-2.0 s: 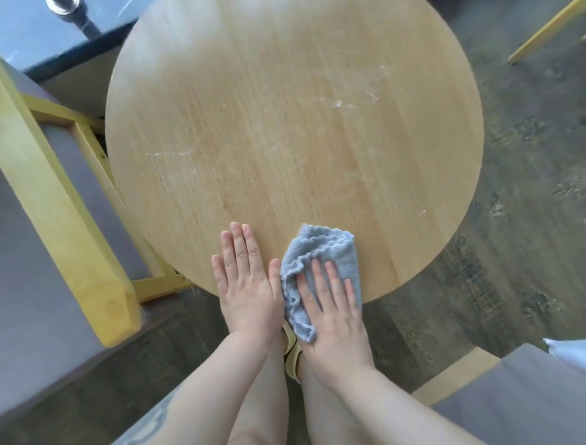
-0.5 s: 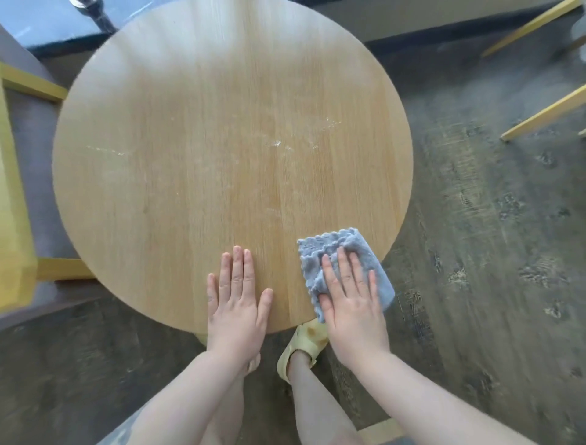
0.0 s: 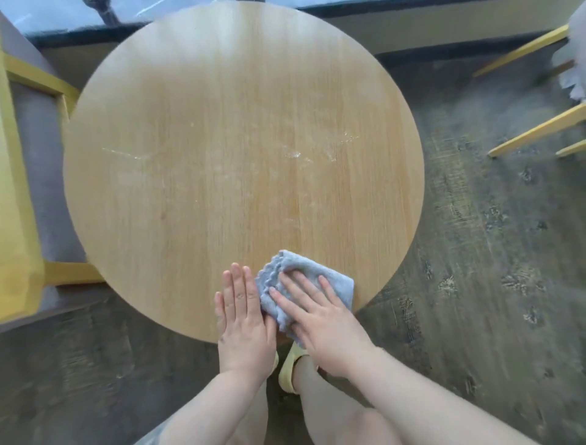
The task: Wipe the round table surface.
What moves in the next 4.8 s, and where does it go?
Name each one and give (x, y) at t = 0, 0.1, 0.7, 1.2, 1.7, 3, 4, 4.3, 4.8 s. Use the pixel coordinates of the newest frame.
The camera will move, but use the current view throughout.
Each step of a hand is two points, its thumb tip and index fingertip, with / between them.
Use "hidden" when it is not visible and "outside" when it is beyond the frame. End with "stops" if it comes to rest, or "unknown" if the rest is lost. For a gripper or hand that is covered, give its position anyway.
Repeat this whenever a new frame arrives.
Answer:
light blue-gray cleaning cloth: (304, 289) (313, 261) (310, 278) (351, 264) (372, 231) (397, 212) (386, 146) (363, 124) (375, 118)
left hand: (268, 309)/(243, 269) (269, 306)/(242, 269) (278, 298)/(251, 267) (336, 277)/(300, 258) (346, 285)/(304, 265) (343, 249)/(305, 267) (359, 218)/(315, 229) (350, 201)/(310, 230) (348, 195)/(315, 217)
right hand: (291, 325)/(271, 289) (314, 284)/(295, 251) (295, 307)/(288, 268) (358, 296)/(328, 281) (374, 258)/(350, 232) (395, 239)/(371, 212) (383, 170)/(363, 142) (368, 148)/(341, 130) (381, 147)/(354, 125)

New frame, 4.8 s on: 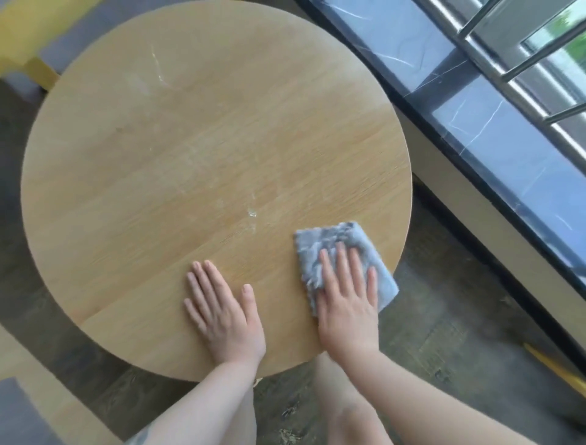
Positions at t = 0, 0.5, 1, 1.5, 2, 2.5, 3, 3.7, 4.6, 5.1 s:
light blue-gray cleaning cloth: (342, 268) (259, 271) (236, 219) (351, 266) (352, 254) (300, 223) (349, 130) (273, 224) (220, 201) (231, 203)
left hand: (242, 285)/(202, 264) (220, 291)/(193, 267) (191, 285)/(164, 261) (251, 305)/(228, 270) (253, 278)/(227, 249) (269, 258)/(247, 236) (290, 230)/(277, 192) (249, 279)/(238, 247) (146, 276)/(123, 237) (140, 270)/(105, 233)
right hand: (318, 292)/(323, 251) (243, 308)/(233, 268) (229, 248)/(216, 213) (328, 277)/(344, 242) (327, 274)/(331, 235) (291, 257)/(270, 224) (337, 152)/(329, 117) (264, 257)/(245, 225) (210, 229)/(204, 193) (207, 219)/(220, 179)

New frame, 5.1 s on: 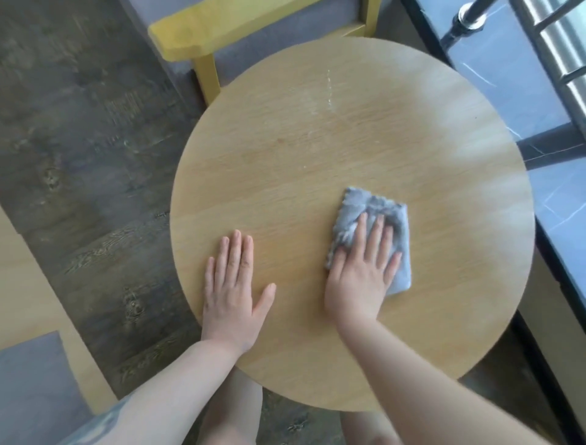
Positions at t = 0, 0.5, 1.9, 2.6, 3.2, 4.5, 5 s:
light blue-gray cleaning cloth: (372, 240) (278, 278) (276, 156) (294, 151) (359, 161) (276, 139) (345, 175)
left hand: (270, 281)/(245, 236) (233, 273)/(219, 231) (230, 248)/(205, 220) (267, 201)/(239, 176) (254, 163)/(249, 133) (250, 155)/(231, 125) (326, 172)/(315, 140)
right hand: (342, 248)/(364, 214) (260, 312)/(252, 273) (257, 177)/(255, 140) (291, 176)/(271, 143) (328, 166)/(352, 137) (254, 169)/(246, 137) (320, 206)/(310, 169)

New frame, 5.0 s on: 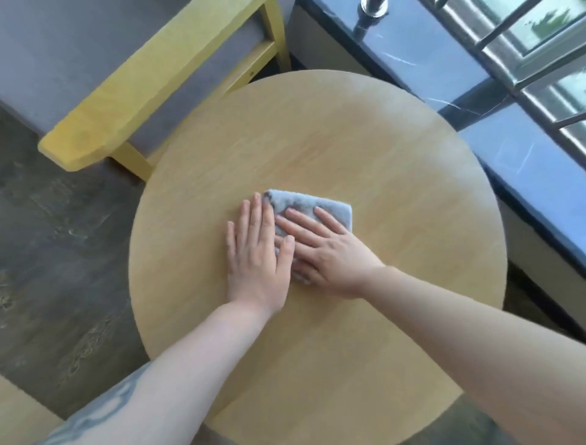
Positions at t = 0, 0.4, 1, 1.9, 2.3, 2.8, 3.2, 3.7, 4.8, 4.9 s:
light blue-gray cleaning cloth: (307, 225) (353, 260) (417, 145) (350, 102) (273, 113) (234, 182) (227, 221) (254, 330) (486, 296) (478, 280)
left hand: (287, 235)/(265, 199) (330, 246)/(305, 210) (347, 236)/(330, 197) (260, 212)/(244, 171) (197, 223)/(183, 182) (158, 258)/(152, 216) (151, 274)/(146, 235) (221, 312)/(203, 274) (391, 340)/(383, 295) (392, 343)/(384, 295)
right hand: (293, 264)/(270, 232) (335, 296)/(318, 261) (405, 165)/(399, 131) (328, 111)/(334, 75) (257, 130)/(257, 90) (207, 198)/(220, 156) (198, 240)/(210, 196) (210, 382)/(215, 331) (459, 303)/(480, 272) (439, 276)/(472, 253)

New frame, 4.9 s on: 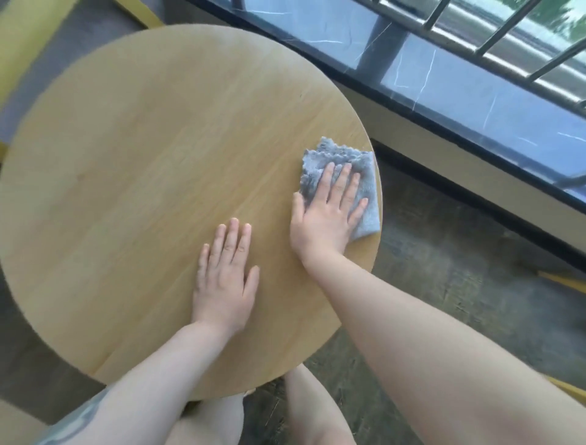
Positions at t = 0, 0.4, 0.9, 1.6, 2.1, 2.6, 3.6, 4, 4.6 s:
light blue-gray cleaning cloth: (340, 187) (312, 133) (216, 93) (101, 98) (97, 145) (44, 195) (7, 220) (83, 133) (80, 214)
left hand: (255, 264)/(245, 223) (225, 261)/(227, 219) (161, 210)/(154, 170) (50, 191)/(32, 155) (11, 229)/outside (11, 271)/(10, 251) outside outside (11, 212)/outside
right hand: (298, 192)/(330, 163) (277, 150)/(309, 113) (193, 119)/(199, 74) (101, 132)/(83, 93) (82, 175)/(84, 126) (32, 232)/(17, 185) (6, 261)/outside (64, 158)/(72, 115) (76, 257)/(51, 221)

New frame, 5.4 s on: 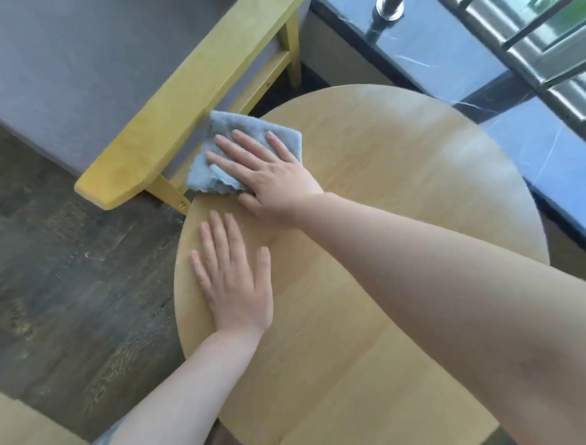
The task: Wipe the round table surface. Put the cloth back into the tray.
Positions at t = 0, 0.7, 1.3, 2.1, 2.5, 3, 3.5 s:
light blue-gray cleaning cloth: (246, 153) (466, 194) (468, 289) outside hidden hidden hidden
left hand: (260, 247)/(223, 214) (361, 290)/(347, 240) (439, 356)/(422, 308) outside unknown
right hand: (237, 187)/(209, 147) (431, 198)/(460, 171) (454, 324)/(453, 285) outside unknown

